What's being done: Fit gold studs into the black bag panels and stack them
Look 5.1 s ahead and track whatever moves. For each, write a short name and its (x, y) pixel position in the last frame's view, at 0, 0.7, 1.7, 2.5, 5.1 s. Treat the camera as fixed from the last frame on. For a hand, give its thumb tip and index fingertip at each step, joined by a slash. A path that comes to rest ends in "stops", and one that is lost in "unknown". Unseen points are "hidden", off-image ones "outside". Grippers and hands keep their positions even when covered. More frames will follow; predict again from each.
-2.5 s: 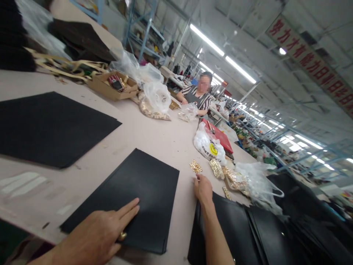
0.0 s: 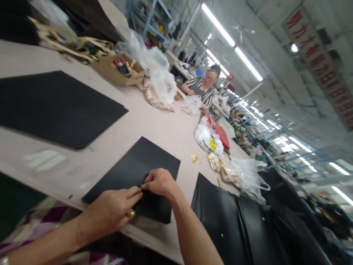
black bag panel: (138, 177) (206, 208) (216, 212) stops
black bag panel: (58, 109) (58, 109) (58, 109) (63, 116) (150, 182)
gold stud: (142, 187) (208, 212) (215, 222) stops
right hand: (143, 189)/(147, 187) (229, 212)/(227, 199) (164, 219)/(157, 209) (74, 134)/(69, 137) (182, 178)/(180, 172)

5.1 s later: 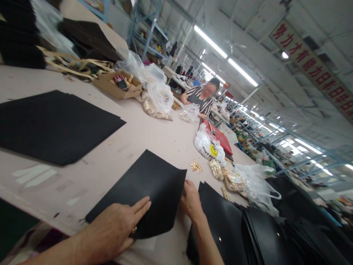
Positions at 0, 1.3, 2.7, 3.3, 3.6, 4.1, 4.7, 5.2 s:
black bag panel: (145, 195) (149, 201) (144, 192) (228, 238) (220, 225) stops
black bag panel: (55, 127) (55, 127) (55, 127) (55, 127) (55, 127) (55, 127) (55, 127) (42, 161)
gold stud: hidden (183, 176) (148, 202) (226, 245) (227, 252) stops
left hand: (120, 236)/(150, 204) (135, 244)/(146, 213) unknown
right hand: (180, 188)/(178, 182) (183, 176)/(184, 179) (164, 194)/(173, 190) (249, 235)/(251, 227) (169, 239)/(167, 227) (125, 231)/(119, 223) (67, 180)/(66, 179) (60, 186)/(48, 196)

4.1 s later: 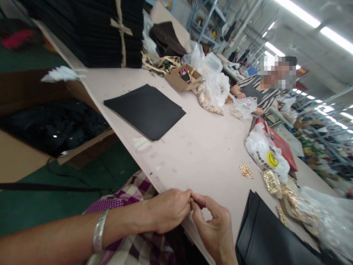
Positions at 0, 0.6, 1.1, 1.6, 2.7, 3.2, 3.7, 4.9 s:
black bag panel: (146, 110) (146, 110) (144, 134) (144, 162) (173, 166) (194, 187) (201, 179) (198, 184)
left hand: (185, 212)/(189, 216) (152, 161)/(158, 164) (121, 148)/(123, 151) (127, 159)/(133, 159) (167, 177)/(168, 183) (189, 193)/(184, 191) (181, 197)/(203, 187) (182, 206)/(196, 196)
right hand: (195, 205)/(190, 196) (161, 151)/(159, 150) (153, 154)/(148, 158) (145, 157)/(145, 159) (183, 169)/(183, 169) (201, 190)/(206, 189) unknown

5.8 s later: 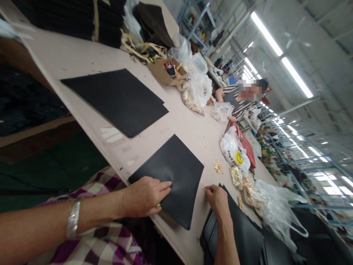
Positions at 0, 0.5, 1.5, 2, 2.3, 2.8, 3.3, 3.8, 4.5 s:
black bag panel: (240, 236) (240, 236) (240, 236) (231, 240) (230, 239) (260, 257) hidden hidden hidden
black bag panel: (172, 179) (172, 177) (166, 170) (176, 175) (183, 179) (202, 197) (234, 227) stops
black bag panel: (117, 100) (117, 100) (117, 100) (117, 100) (117, 100) (117, 100) (117, 100) (117, 100) (116, 114)
gold stud: (204, 188) (170, 185) (170, 182) (178, 187) (184, 191) (200, 196) hidden hidden hidden
left hand: (160, 207)/(170, 191) (160, 211)/(164, 197) (155, 194)/(170, 194) unknown
right hand: (206, 189)/(205, 190) (173, 184)/(171, 187) (168, 182)/(171, 183) (258, 250)/(259, 250) (248, 235)/(246, 232) (232, 210)/(229, 196) unknown

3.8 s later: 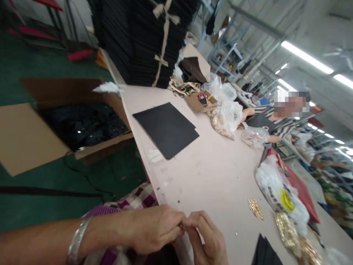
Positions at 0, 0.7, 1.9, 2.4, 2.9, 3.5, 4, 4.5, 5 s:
black bag panel: (167, 129) (164, 139) (160, 160) (159, 157) (204, 203) (204, 207) (201, 205) (200, 202) (203, 198)
gold stud: (236, 233) (236, 233) (236, 233) (236, 233) (236, 232) (237, 230) (204, 212) (199, 214) (200, 209)
left hand: (180, 236)/(179, 245) (140, 165)/(140, 168) (147, 160)/(146, 169) (155, 168)/(159, 171) (185, 223)/(207, 213) (187, 240)/(199, 223) (190, 247)/(199, 221) (192, 243)/(199, 223) (188, 228)/(199, 225)
right hand: (191, 229)/(184, 233) (167, 155)/(163, 159) (154, 155)/(157, 160) (164, 158)/(171, 157) (232, 218)/(229, 214) (241, 234)/(237, 230) (208, 215)/(206, 216) (203, 213)/(200, 216) (200, 212)/(204, 212)

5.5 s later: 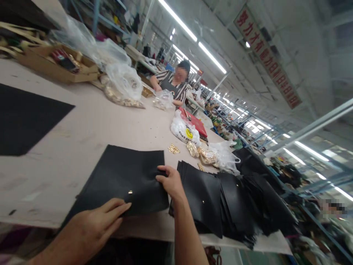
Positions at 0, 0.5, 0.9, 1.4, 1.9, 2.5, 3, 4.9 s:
black bag panel: (126, 183) (68, 170) stops
black bag panel: (28, 119) (28, 119) (28, 119) (28, 119) (28, 119) (28, 119) (28, 119) outside
gold stud post: hidden hidden (94, 211) (82, 210) (65, 205) (48, 202) (42, 203) outside
left hand: (122, 216)/(133, 207) (112, 210)/(126, 190) (90, 221)/(104, 183) (64, 233)/(89, 186) (44, 229)/(73, 178) (20, 232)/(56, 180) (10, 236)/(49, 182) outside
right hand: (159, 175)/(162, 166) (188, 193)/(190, 186) (98, 214)/(88, 209) (82, 211)/(73, 209) (65, 204)/(61, 205) (46, 205)/(43, 205) (39, 206)/(37, 208) outside

